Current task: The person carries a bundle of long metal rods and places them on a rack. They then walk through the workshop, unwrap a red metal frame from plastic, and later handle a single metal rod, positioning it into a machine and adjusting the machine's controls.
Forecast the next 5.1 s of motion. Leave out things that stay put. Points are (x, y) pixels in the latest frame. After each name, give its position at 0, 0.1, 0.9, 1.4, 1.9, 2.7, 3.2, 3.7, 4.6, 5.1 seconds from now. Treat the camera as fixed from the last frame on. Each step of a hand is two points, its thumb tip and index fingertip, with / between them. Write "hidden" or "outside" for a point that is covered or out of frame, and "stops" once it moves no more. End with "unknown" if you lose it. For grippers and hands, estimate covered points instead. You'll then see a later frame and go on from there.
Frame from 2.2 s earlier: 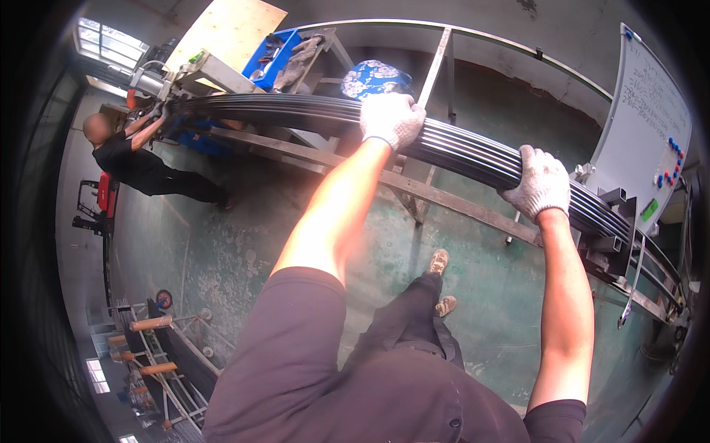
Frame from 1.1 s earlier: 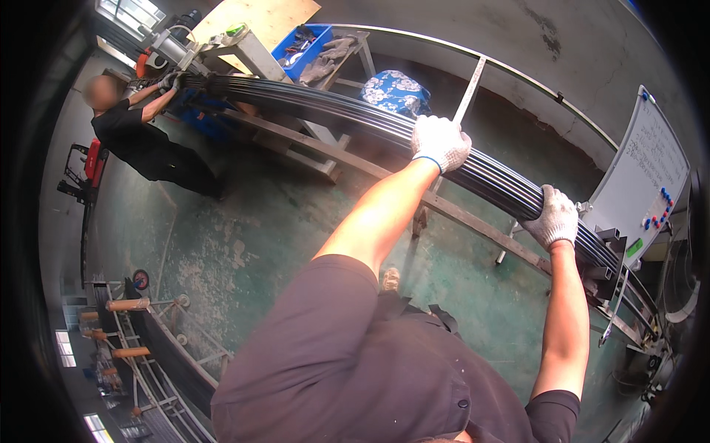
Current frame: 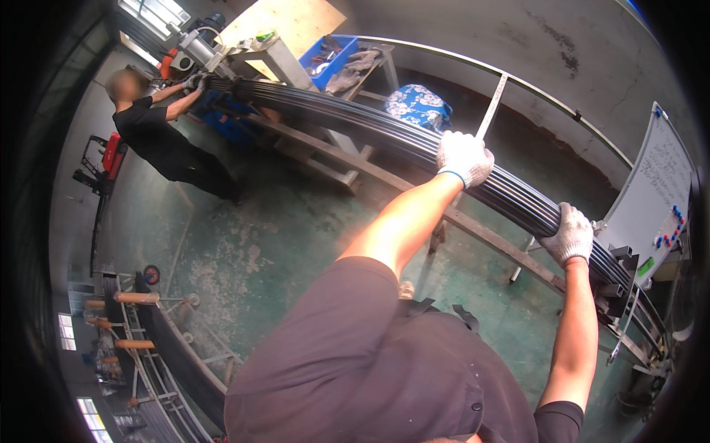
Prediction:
bundle of long dark metal rods: (388, 130) (387, 130) (399, 132) (421, 142) (390, 135) (391, 133) (390, 131) (420, 144) (423, 144) (396, 133)

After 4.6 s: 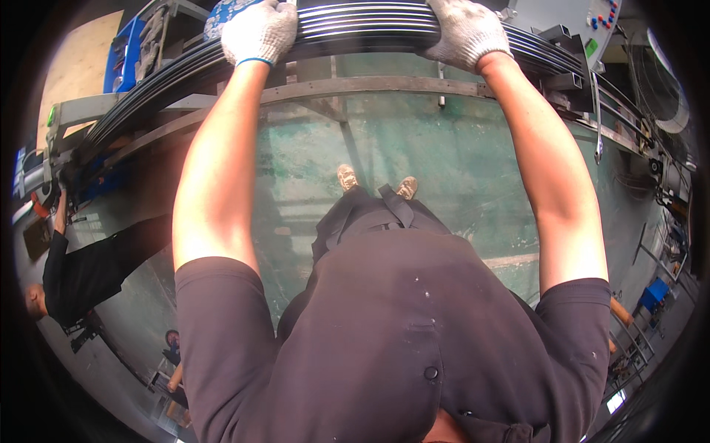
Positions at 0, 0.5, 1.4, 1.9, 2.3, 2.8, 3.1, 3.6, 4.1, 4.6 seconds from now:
bundle of long dark metal rods: (213, 55) (193, 65) (190, 69) (192, 68) (193, 67) (190, 66) (189, 67) (188, 68) (189, 67) (213, 54)
left hand: (292, 1)/outside (297, 3)/(290, 13) (295, 3)/(291, 14) (295, 3)/(291, 15) (297, 3)/(291, 15) (300, 2)/(294, 14) (301, 2)/(295, 14) (298, 2)/(292, 14) (292, 3)/(286, 15) (280, 6)/(274, 15)

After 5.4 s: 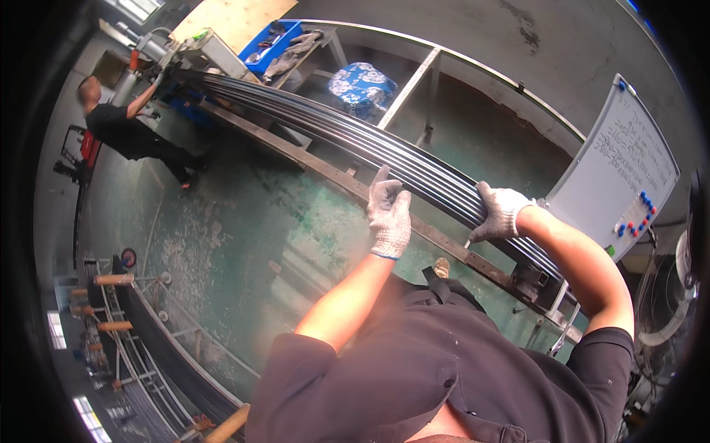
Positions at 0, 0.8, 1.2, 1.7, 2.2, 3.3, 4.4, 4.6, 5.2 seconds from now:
bundle of long dark metal rods: (346, 133) (343, 129) (330, 126) stops
left hand: (404, 195)/(400, 185) (457, 202)/(476, 196) (463, 208)/(474, 198) (462, 211)/(474, 200) (464, 214)/(476, 198) (474, 219)/(486, 210) stops
right hand: (476, 238)/(485, 198) (500, 241)/(492, 227) stops

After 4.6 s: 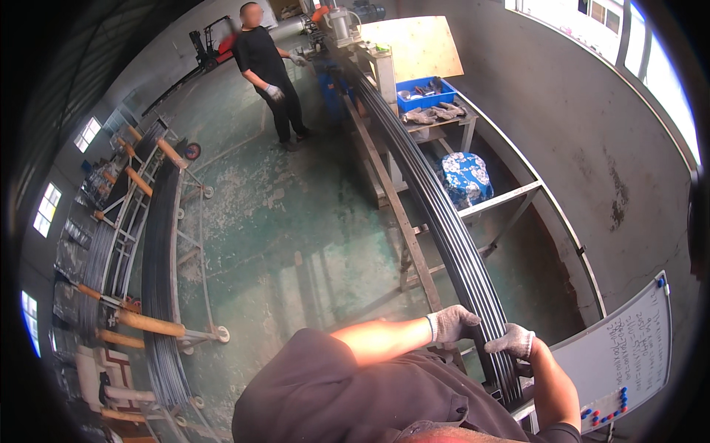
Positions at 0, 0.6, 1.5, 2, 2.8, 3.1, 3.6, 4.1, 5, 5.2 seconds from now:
bundle of long dark metal rods: (424, 184) (425, 183) (431, 192) (425, 192) (345, 270) (312, 295) (220, 364) (150, 371) (99, 350) (103, 343)
left hand: (476, 320)/(491, 320) (477, 322)/(491, 321) (478, 317)/(500, 314) (482, 336)/(511, 327) (372, 411)/(412, 405) (359, 421)/(379, 414) outside outside/(202, 441) (125, 412)/(131, 407) (128, 405)/(134, 403)
right hand: (485, 349)/(486, 341) (485, 350)/(486, 342) (499, 336)/(473, 343) (508, 364)/(481, 363) outside/(380, 439) outside outside/(265, 435) (181, 419)/(180, 418) (117, 387)/(118, 392) (118, 383)/(120, 386)

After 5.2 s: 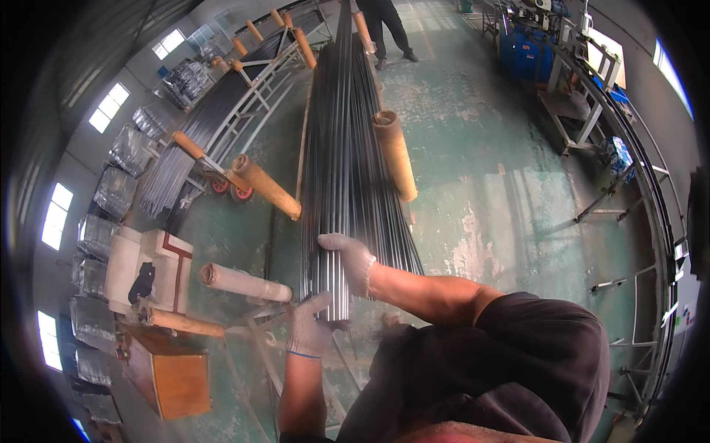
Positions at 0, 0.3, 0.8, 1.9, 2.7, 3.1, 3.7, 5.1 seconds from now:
bundle of long dark metal rods: (341, 144) (338, 164) (346, 175) hidden hidden hidden hidden hidden
left hand: (323, 294)/(336, 289) (339, 288)/(346, 285) (354, 304)/(354, 302) (445, 280)/(438, 283) (516, 200)/(513, 197) (548, 318)/(547, 318) (557, 373)/(555, 370) outside
right hand: (322, 240)/(315, 250) (333, 247)/(329, 251) (360, 282)/(365, 284) (548, 258)/(548, 265) (503, 347)/(493, 351) (489, 386)/(484, 385) (446, 430)/(440, 427) outside

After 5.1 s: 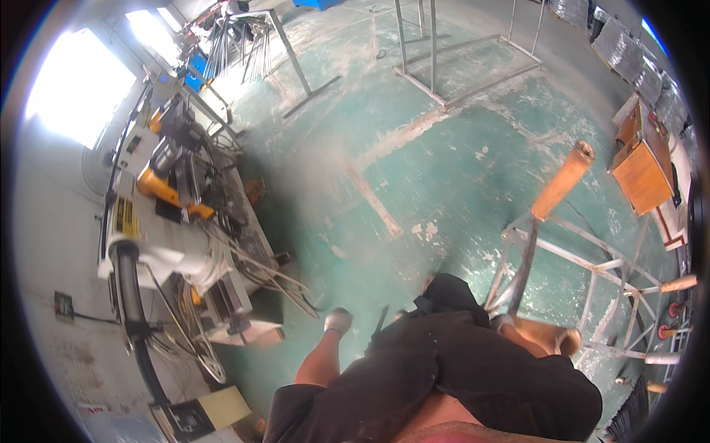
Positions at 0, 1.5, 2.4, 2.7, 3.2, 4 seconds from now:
left hand: (351, 316)/(349, 317) (323, 113)/(322, 117) (309, 57)/(309, 59) (315, 56)/(315, 60) (312, 43)/(311, 46) (298, 28)/(297, 32)
right hand: (489, 330)/(489, 327) outside outside outside outside (330, 13)/(333, 14)

